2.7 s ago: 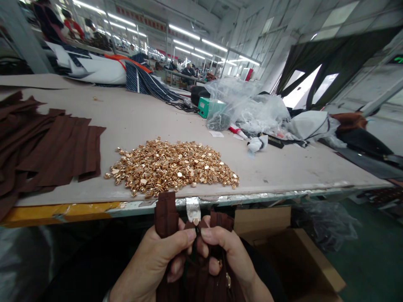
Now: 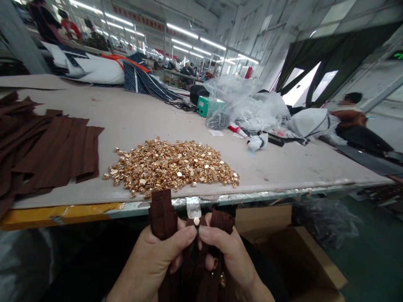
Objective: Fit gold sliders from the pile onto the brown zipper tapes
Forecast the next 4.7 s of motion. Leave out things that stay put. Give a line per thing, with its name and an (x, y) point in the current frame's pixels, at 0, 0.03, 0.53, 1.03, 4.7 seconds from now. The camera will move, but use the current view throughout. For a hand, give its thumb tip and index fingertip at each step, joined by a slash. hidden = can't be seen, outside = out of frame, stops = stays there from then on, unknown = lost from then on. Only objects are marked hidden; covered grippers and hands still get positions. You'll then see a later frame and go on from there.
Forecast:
bunch of brown zippers with sliders: (222, 224) (222, 224) (225, 220) (213, 208) hidden
left hand: (195, 226)/(184, 243) (196, 225)/(185, 243) (197, 220)/(191, 245) (190, 216)/(187, 244) unknown
right hand: (201, 228)/(205, 240) (201, 227)/(205, 240) (202, 217)/(206, 234) (199, 201)/(208, 213) (292, 276)/(291, 268)

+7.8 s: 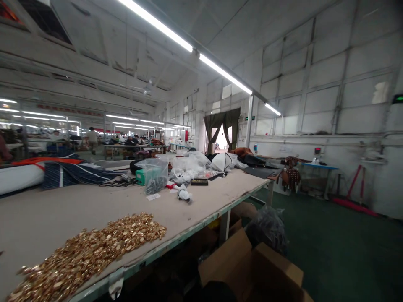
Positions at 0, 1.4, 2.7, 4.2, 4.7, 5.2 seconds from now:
gold slider: hidden hidden (117, 298) (118, 290) stops

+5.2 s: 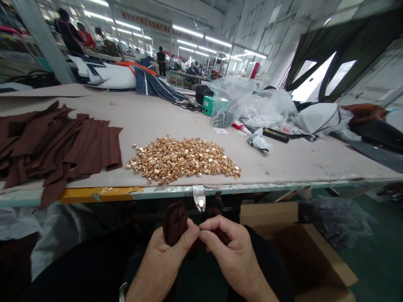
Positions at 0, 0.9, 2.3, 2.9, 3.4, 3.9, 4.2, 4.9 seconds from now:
bundle of brown zipper tapes: (175, 226) (171, 208) (175, 198) (178, 194) (175, 198) stops
brown zipper tape: (196, 247) (203, 246) (199, 236) (198, 235) (200, 235) (200, 236) (200, 232) (201, 221)
left hand: (197, 228)/(194, 236) (196, 214)/(194, 232) (201, 211)/(193, 219) (201, 209)/(193, 216) (200, 207)/(193, 218) (200, 209)/(194, 220) (203, 204)/(196, 216) (194, 195)/(194, 221)
right hand: (202, 233)/(200, 238) (213, 213)/(216, 226) (205, 206)/(212, 219) (205, 205)/(212, 217) (205, 207)/(211, 218) (204, 206)/(210, 217) (205, 203)/(210, 214) (207, 174)/(208, 181)

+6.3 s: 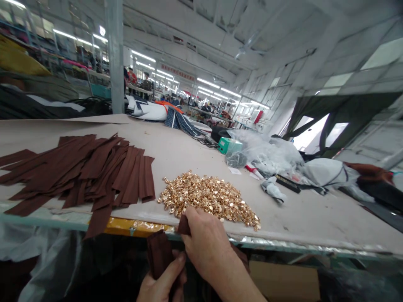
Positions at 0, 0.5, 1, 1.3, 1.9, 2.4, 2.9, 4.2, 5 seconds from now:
bundle of brown zipper tapes: (161, 256) (177, 260) (193, 264) (203, 266) (210, 281) (220, 292) (202, 269) (204, 251) (207, 245)
brown zipper tape: (185, 226) (187, 235) outside (256, 281) (257, 289) outside (268, 301) (257, 271) (251, 263)
gold slider: hidden hidden (229, 284) (231, 261) (229, 257) stops
brown zipper tape: hidden hidden hidden hidden hidden hidden outside outside (231, 296)
right hand: (190, 229)/(185, 226) (194, 240)/(187, 231) (228, 292)/(232, 300) (230, 274)/(234, 268) (229, 283)/(231, 270) outside/(226, 287) outside/(239, 300) (241, 270)/(245, 284) (235, 263)/(241, 276)

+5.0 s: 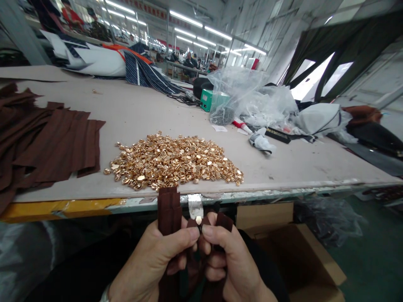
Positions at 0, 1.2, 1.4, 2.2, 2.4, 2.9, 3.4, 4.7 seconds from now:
bundle of brown zipper tapes: (169, 214) (172, 221) (170, 220) (162, 219) (165, 217) (171, 219) (171, 214) (174, 232)
brown zipper tape: (224, 223) (226, 220) (226, 222) (226, 221) (225, 219) (223, 220) (200, 200) (216, 252)
brown zipper tape: (196, 262) (199, 252) (197, 253) (198, 254) (198, 252) (200, 259) (195, 255) (216, 255)
left hand: (200, 229)/(197, 244) (200, 228)/(194, 248) (201, 227)/(194, 240) (198, 226)/(189, 239) (199, 222)/(190, 238) (198, 220)/(196, 246) (203, 219)/(199, 229) (200, 246)/(198, 259)
right hand: (203, 228)/(212, 237) (201, 219)/(211, 230) (203, 224)/(212, 233) (204, 227)/(214, 234) (203, 224)/(212, 232) (202, 207)/(208, 221) (193, 199)/(192, 206) (200, 241)/(192, 235)

